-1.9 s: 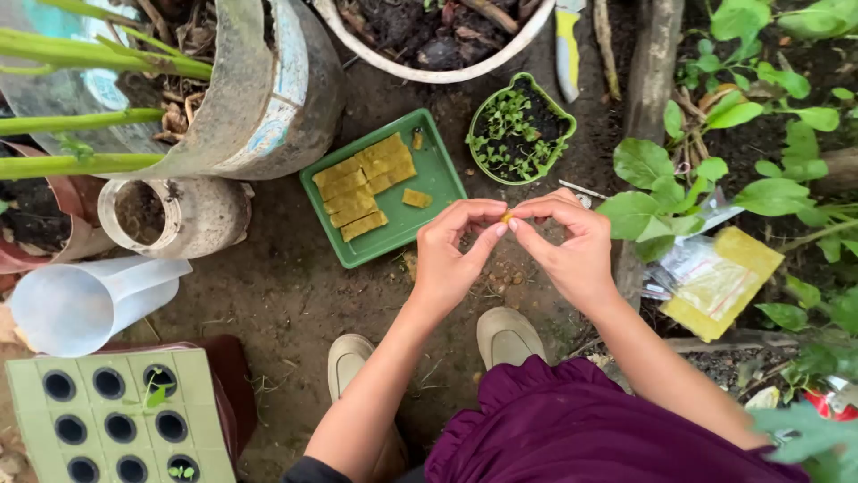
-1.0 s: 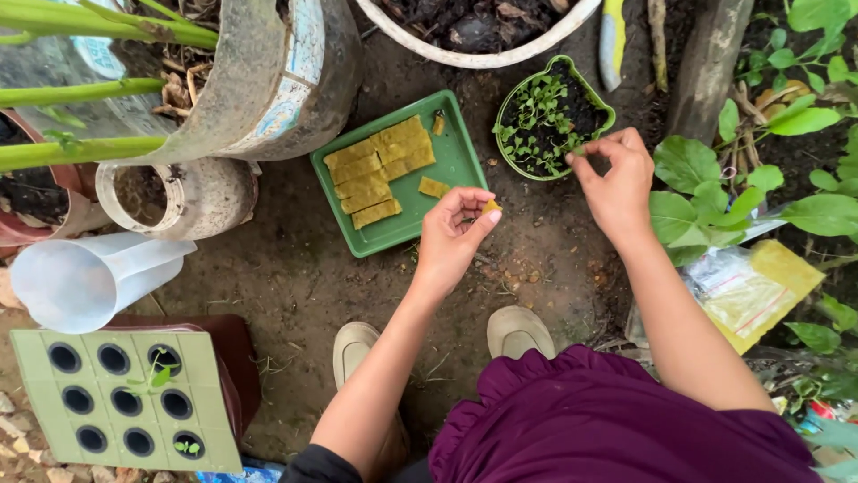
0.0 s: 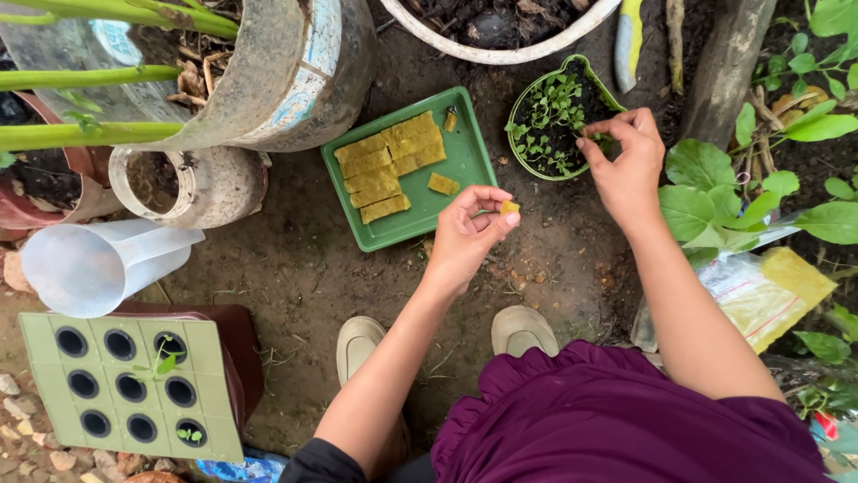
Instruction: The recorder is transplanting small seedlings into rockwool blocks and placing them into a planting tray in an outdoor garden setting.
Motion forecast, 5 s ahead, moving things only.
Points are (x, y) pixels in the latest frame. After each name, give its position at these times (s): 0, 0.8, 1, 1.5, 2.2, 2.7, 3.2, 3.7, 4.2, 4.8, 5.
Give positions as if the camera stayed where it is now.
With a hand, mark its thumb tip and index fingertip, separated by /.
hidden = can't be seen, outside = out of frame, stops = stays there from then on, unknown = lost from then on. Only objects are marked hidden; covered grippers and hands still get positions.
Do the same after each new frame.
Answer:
small yellow rockwool block: (509, 208) (507, 209) (507, 207) (510, 209) (510, 207) (516, 205) (507, 201) (506, 201) (513, 197) (576, 208) (579, 219)
small green seedling: hidden hidden hidden hidden hidden hidden hidden hidden (592, 126) (660, 200) (626, 237)
left hand: (518, 215)/(508, 197) (513, 222)/(505, 202) (512, 221)/(505, 202) (510, 212)/(508, 195) (509, 212)/(509, 188) (515, 214)/(511, 196) (508, 209)/(498, 198) (508, 209)/(498, 198) (512, 206)/(503, 195) (567, 231)/(559, 194) (576, 247)/(562, 204)
right hand: (582, 141)/(588, 134) (597, 132)/(580, 126) (586, 121)/(587, 118) (573, 123)/(575, 120) (564, 125)/(572, 124) (563, 124)/(569, 122) (565, 125)/(572, 120) (560, 131)/(569, 132) (575, 127)/(585, 123) (630, 193)/(651, 187) (598, 238)/(623, 224)

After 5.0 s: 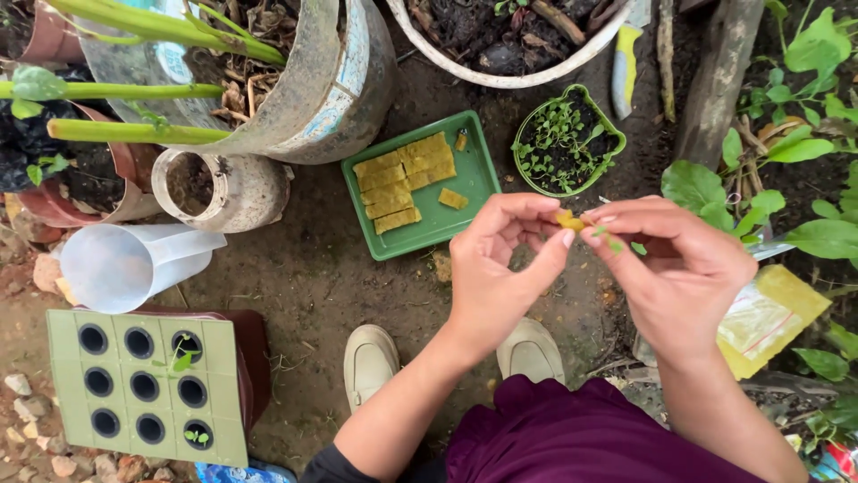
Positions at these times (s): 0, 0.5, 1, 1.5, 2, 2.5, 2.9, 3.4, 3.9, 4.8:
small yellow rockwool block: (570, 221) (574, 224) (566, 223) (559, 225) (551, 235) (549, 229) (550, 215) (556, 218) (565, 214) (564, 206)
small green seedling: (613, 240) (606, 241) (596, 239) (583, 229) (577, 231) (577, 226) (593, 228) (579, 235) (607, 223) (605, 218)
left hand: (567, 246)/(555, 208) (574, 249)/(565, 226) (562, 249)/(551, 224) (550, 249)/(539, 229) (544, 256)/(541, 225) (535, 249)/(537, 220) (542, 242)/(532, 221) (549, 244)/(540, 228) (555, 241)/(531, 210) (556, 236)/(534, 203)
right hand: (588, 241)/(609, 227) (592, 249)/(614, 235) (579, 249)/(599, 235) (576, 244)/(592, 228) (576, 247)/(589, 233) (573, 242)/(582, 225) (569, 241)/(586, 224) (569, 247)/(584, 229) (578, 236)/(599, 215) (581, 224)/(607, 208)

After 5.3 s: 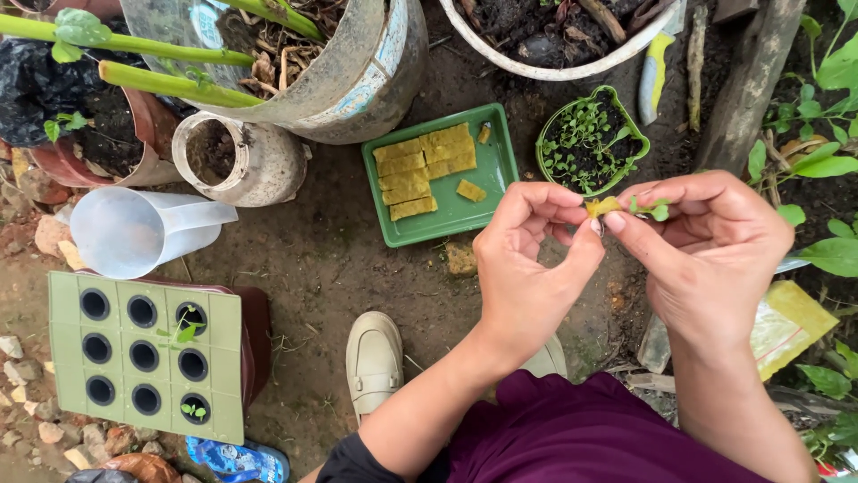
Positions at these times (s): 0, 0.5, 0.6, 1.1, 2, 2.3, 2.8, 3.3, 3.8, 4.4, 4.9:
small yellow rockwool block: (603, 207) (610, 204) (613, 207) (608, 213) (606, 213) (610, 217) (607, 239) (587, 245) hidden hidden (103, 376)
small green seedling: (648, 209) (660, 204) (663, 201) (644, 215) (648, 217) (650, 226) (650, 229) (604, 247) (336, 467) outside (104, 373)
left hand: (596, 235)/(577, 204) (598, 238)/(587, 225) (586, 234)/(594, 216) (602, 249)/(604, 216) (591, 243)/(589, 214) (593, 244)/(595, 221) (600, 250)/(606, 222) (584, 263)/(592, 236) outside outside (114, 377)/(112, 376)
right hand: (617, 221)/(658, 202) (626, 218)/(670, 196) (629, 214)/(673, 192) (625, 230)/(652, 208) (623, 228)/(646, 208) (626, 228)/(656, 197) (638, 260)/(654, 177) (616, 265)/(675, 183) (398, 430)/(365, 360) outside (79, 357)/(17, 333)

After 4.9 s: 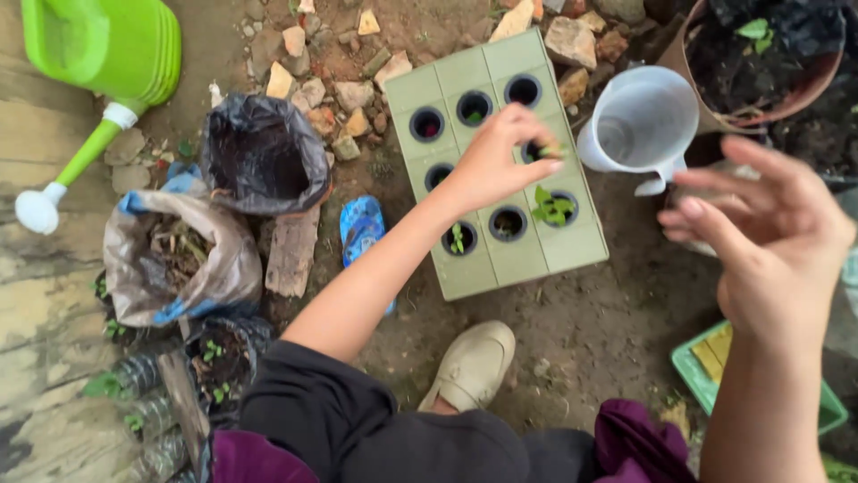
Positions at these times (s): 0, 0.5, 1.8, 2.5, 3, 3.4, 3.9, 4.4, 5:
small yellow rockwool block: (547, 152) hidden (498, 182) hidden hidden hidden hidden hidden hidden
small green seedling: (554, 153) (552, 174) (507, 181) hidden hidden hidden hidden hidden hidden
left hand: (554, 167)/(549, 160) (537, 173)/(541, 172) (496, 190)/(500, 186) (476, 192)/(475, 197) (476, 188)/(476, 188) (467, 193)/(472, 196) (462, 203)/(467, 206) (463, 203)/(460, 213) (477, 210)/(462, 214)
right hand: (694, 203)/(736, 138) (694, 214)/(721, 173) (625, 219)/(633, 197) (613, 214)/(625, 190) (613, 210)/(626, 186) (614, 211)/(627, 185) (608, 213)/(620, 189) (597, 217)/(609, 191) (593, 214)/(603, 188)

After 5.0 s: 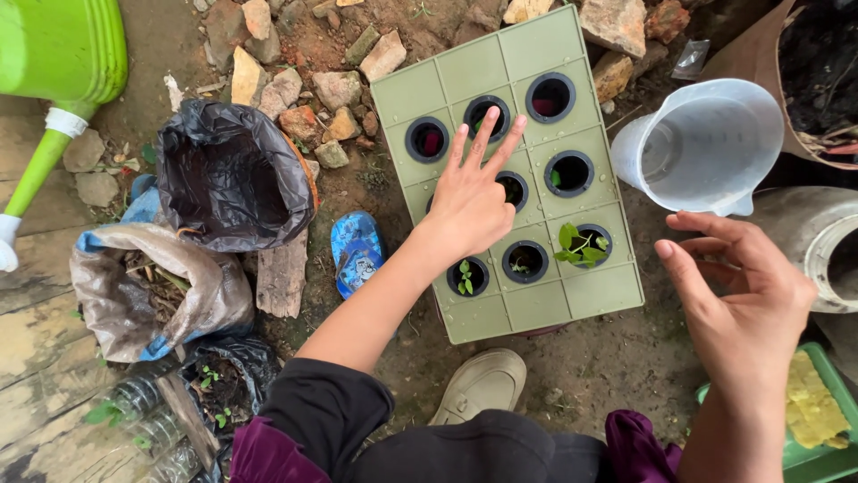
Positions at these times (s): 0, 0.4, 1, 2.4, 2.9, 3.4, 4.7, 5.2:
small green seedling: hidden hidden hidden hidden hidden (520, 185) (562, 167) (545, 158)
black plastic net pot: (511, 190) (511, 190) (511, 190) (511, 190) (511, 190) (522, 195) (569, 227) (553, 233)
left hand: (506, 206)/(486, 205) (497, 187)/(485, 200) (501, 185)/(494, 196) (503, 217)/(506, 178) (508, 206)/(498, 206) (515, 206)/(506, 193) (573, 214)/(556, 171) (568, 220)/(545, 168)
right hand: (664, 248)/(686, 217) (667, 246)/(690, 218) (672, 242)/(696, 215) (652, 250)/(673, 219) (635, 255)/(654, 225) (605, 244)/(613, 216) (552, 177)/(550, 183) (547, 202)/(548, 197)

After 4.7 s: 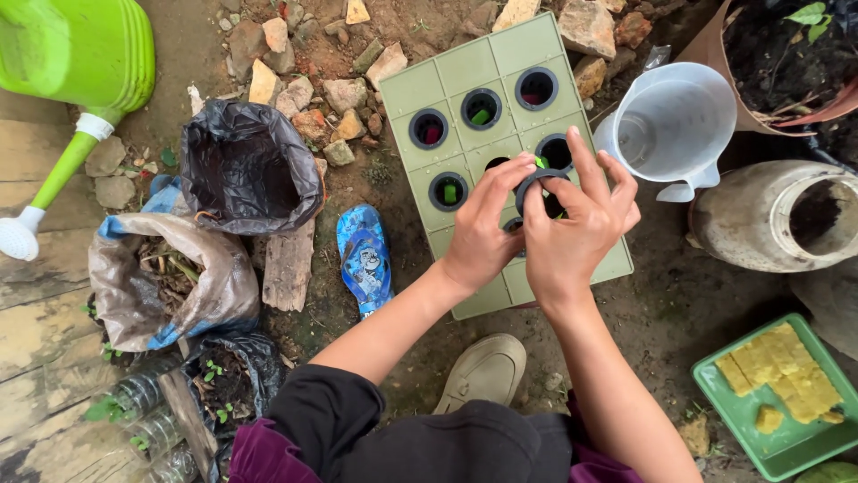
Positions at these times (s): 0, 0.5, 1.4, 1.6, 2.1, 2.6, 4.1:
left hand: (553, 205)/(535, 166) (549, 210)/(525, 164) (553, 221)/(529, 167) (552, 226)/(533, 169) (548, 215)/(528, 170) (546, 217)/(525, 171) (532, 222)/(518, 172)
right hand: (533, 174)/(531, 180) (530, 198)/(530, 192) (531, 175)/(530, 193) (536, 189)/(538, 195) (530, 189)/(528, 196) (531, 179)/(531, 194) (478, 228)/(542, 204)

